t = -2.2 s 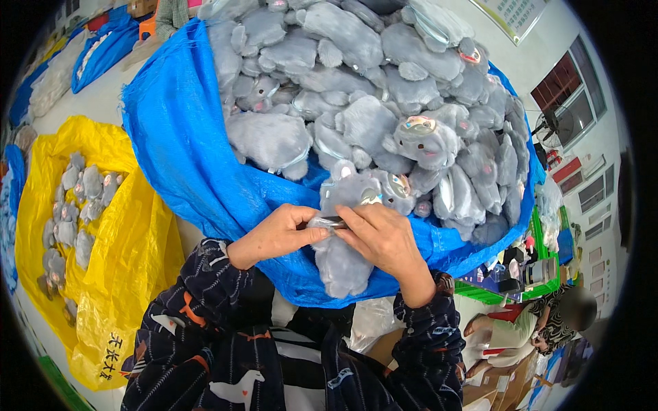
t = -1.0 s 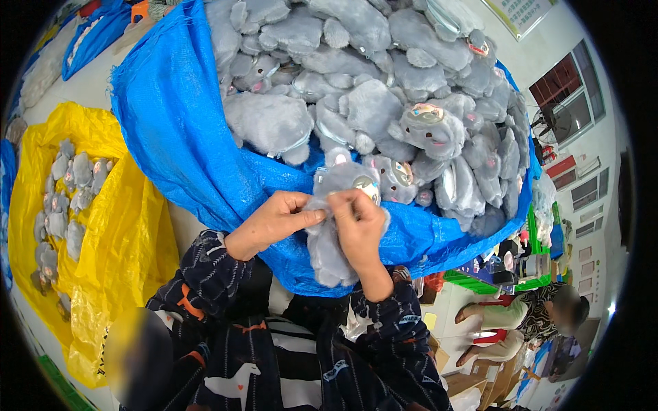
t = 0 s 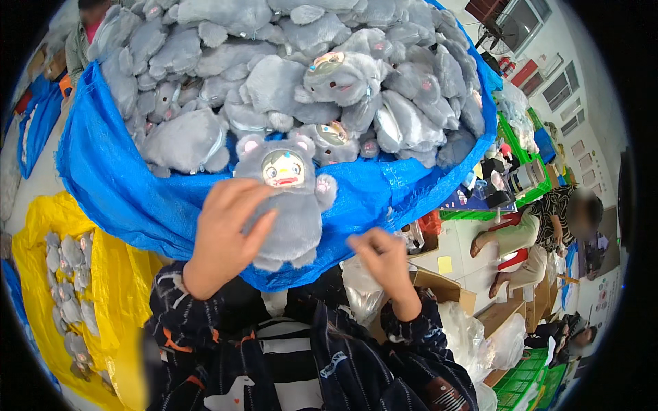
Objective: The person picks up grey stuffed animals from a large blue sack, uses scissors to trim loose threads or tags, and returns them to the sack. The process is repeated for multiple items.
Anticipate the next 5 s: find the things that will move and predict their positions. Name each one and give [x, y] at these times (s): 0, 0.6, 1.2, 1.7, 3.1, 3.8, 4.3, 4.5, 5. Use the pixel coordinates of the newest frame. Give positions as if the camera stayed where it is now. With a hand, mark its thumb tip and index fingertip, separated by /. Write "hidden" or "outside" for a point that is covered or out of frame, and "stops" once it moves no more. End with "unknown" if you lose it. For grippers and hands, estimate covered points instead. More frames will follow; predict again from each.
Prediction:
small metal thread snips: [308, 202] [332, 203] [339, 205] [316, 249] [273, 178] [345, 212] [423, 213] [311, 277] [370, 231]
grey plush bear pouch: [285, 203] [271, 201] [272, 200] [283, 195] [62, 277] hidden hidden hidden hidden
grey plush bear pouch: [186, 142] [186, 142] [186, 142] [186, 142] [186, 142] [274, 178] [316, 201] [320, 197] [303, 199]
left hand: [271, 214]/[267, 190] [306, 215]/[304, 196] [309, 215]/[307, 203] [269, 256]/[264, 262] [77, 332]/[71, 295] [262, 222]/[236, 178] [283, 237]/[283, 185] [290, 226]/[300, 182] [298, 226]/[316, 199]
right hand: [344, 253]/[348, 241] [316, 204]/[319, 200] [322, 200]/[324, 198] [301, 254]/[302, 259] [244, 187]/[253, 189] [300, 228]/[311, 218] [380, 204]/[391, 179] [322, 250]/[311, 232] [350, 220]/[356, 209]

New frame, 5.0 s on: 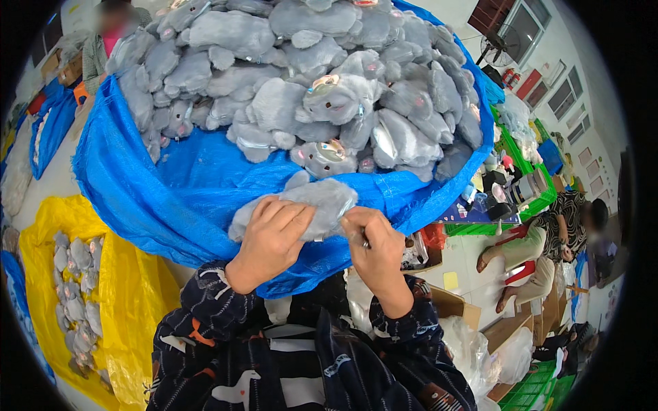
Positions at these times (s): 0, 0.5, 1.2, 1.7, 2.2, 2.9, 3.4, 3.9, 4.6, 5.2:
small metal thread snips: [364, 240] [350, 202] [331, 288] [378, 218] [382, 229] [386, 241] [375, 232] [389, 234] [320, 243] [364, 240]
grey plush bear pouch: [303, 211] [293, 240] [345, 240] [315, 259] [292, 206] [303, 218] [310, 223] [315, 221] [303, 221] [297, 221]
left hand: [298, 235]/[313, 210] [278, 268]/[300, 257] [293, 257]/[319, 236] [277, 261]/[282, 246] [269, 213]/[258, 195] [266, 228]/[265, 217] [253, 227]/[262, 224] [273, 238]/[272, 225] [263, 237]/[263, 223] [339, 236]/[336, 220]
right hand: [346, 230]/[351, 220] [332, 206]/[331, 213] [344, 271]/[351, 260] [357, 221]/[355, 226] [371, 177]/[375, 172] [369, 238]/[365, 236] [353, 233]/[358, 222] [368, 235]/[375, 219] [311, 245]/[323, 221] [349, 237]/[353, 233]

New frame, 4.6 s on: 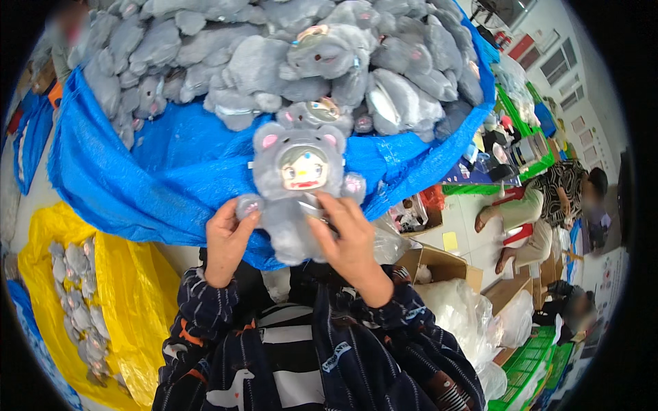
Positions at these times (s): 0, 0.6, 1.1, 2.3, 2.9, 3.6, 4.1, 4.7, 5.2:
small metal thread snips: [321, 216] [367, 208] [366, 201] [355, 194] [359, 197] [395, 186] [372, 240] [389, 224] [327, 226]
grey plush bear pouch: [298, 191] [291, 192] [289, 190] [287, 189] [291, 185] [293, 182] [301, 183] [307, 183] [311, 181]
left hand: [256, 214]/[255, 198] [340, 205]/[335, 187] [342, 201]/[333, 190] [342, 202]/[337, 193] [343, 203]/[334, 197] [348, 198]/[332, 197] [347, 197]/[340, 191] [253, 208]/[248, 191] [271, 213]/[265, 199]
right hand: [310, 219]/[322, 191] [351, 206]/[354, 200] [360, 210]/[373, 192] [351, 202]/[358, 183] [347, 194]/[357, 180] [383, 185]/[381, 191] [358, 237]/[360, 233] [373, 216]/[376, 217] [309, 228]/[312, 208]

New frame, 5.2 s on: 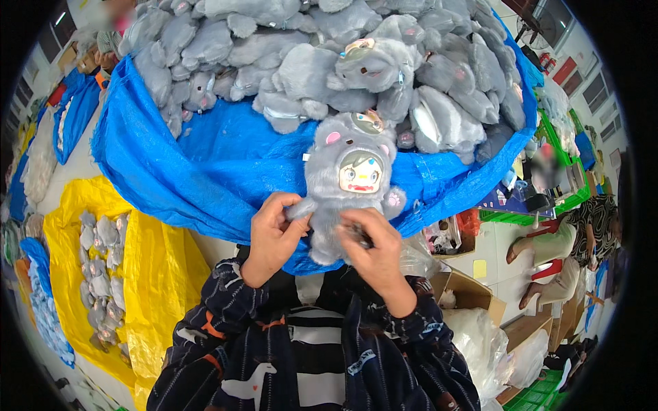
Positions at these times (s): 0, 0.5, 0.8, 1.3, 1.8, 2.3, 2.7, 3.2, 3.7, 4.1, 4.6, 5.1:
small metal thread snips: [358, 234] [405, 233] [386, 236] [386, 245] [386, 241] [361, 212] [333, 180] [323, 179] [312, 168] [417, 218] [391, 237] [402, 253]
grey plush bear pouch: [347, 189] [347, 196] [351, 200] [355, 204] [354, 216] [349, 214] [344, 210] [348, 212] [352, 211] [349, 214] [350, 195] [338, 190]
left hand: [305, 215]/[301, 202] [311, 216]/[306, 200] [313, 221]/[310, 208] [316, 167]/[314, 160] [312, 176]/[316, 186] [325, 165]/[326, 181] [319, 163]/[315, 176] [315, 172]/[308, 174] [304, 184]/[299, 192] [324, 213]/[305, 176] [319, 229]/[327, 218] [328, 237]/[324, 211]
right hand: [340, 234]/[345, 215] [387, 224]/[392, 218] [358, 242]/[369, 226] [354, 248]/[362, 231] [359, 247]/[360, 240] [363, 221]/[376, 192] [337, 194]/[345, 171] [330, 194]/[332, 171] [318, 188]/[324, 164] [403, 221]/[403, 219] [366, 231]/[368, 219] [372, 247]/[386, 236]

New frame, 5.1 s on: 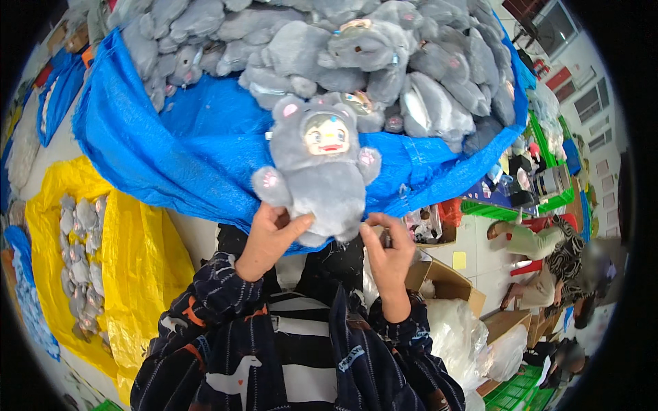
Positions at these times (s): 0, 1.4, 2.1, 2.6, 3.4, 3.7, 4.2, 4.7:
small metal thread snips: [385, 236] [333, 191] [327, 237] [354, 189] [377, 177] [288, 247] [344, 202] [347, 190]
grey plush bear pouch: [320, 170] [296, 162] [309, 171] [272, 178] hidden hidden hidden hidden
grey plush bear pouch: [368, 46] [368, 46] [368, 46] [368, 46] [268, 123] [295, 176] [316, 176] [316, 180]
left hand: [309, 218]/[304, 191] [247, 180]/[273, 172] [277, 201]/[291, 186] [241, 212]/[243, 198] [260, 205]/[236, 149] [268, 219]/[274, 164] [288, 207]/[300, 178] [296, 188]/[301, 182]
right hand: [354, 229]/[368, 219] [314, 191]/[323, 175] [310, 239]/[312, 226] [327, 185]/[329, 187] [346, 174]/[349, 142] [300, 231]/[287, 206] [343, 205]/[344, 183] [333, 198]/[333, 184]

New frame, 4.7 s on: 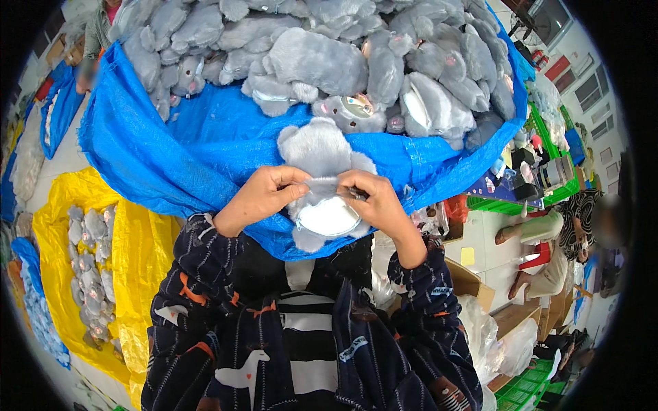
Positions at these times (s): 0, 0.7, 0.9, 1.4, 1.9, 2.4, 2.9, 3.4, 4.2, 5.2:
small metal thread snips: [355, 192] [342, 205] [368, 201] [374, 186] [362, 195] [378, 185] [385, 199] [385, 206] [367, 195] [408, 180]
grey plush bear pouch: [324, 183] [327, 181] [331, 181] [328, 177] [333, 170] [321, 175] [329, 168] [329, 168] [329, 161] [350, 154]
left hand: [305, 192]/[309, 185] [310, 188]/[318, 188] [308, 196]/[316, 192] [307, 210]/[314, 198] [302, 199]/[307, 188] [301, 230]/[294, 161] [309, 203]/[300, 161] [311, 197]/[308, 162] [312, 192]/[304, 154] [333, 190]/[332, 134]
right hand: [341, 200]/[340, 187] [353, 206]/[354, 199] [356, 206]/[358, 197] [351, 195]/[358, 193] [349, 203]/[355, 188] [352, 180]/[366, 172] [366, 200]/[365, 183] [358, 202]/[367, 197] [371, 208]/[375, 180] [386, 177]/[393, 158]

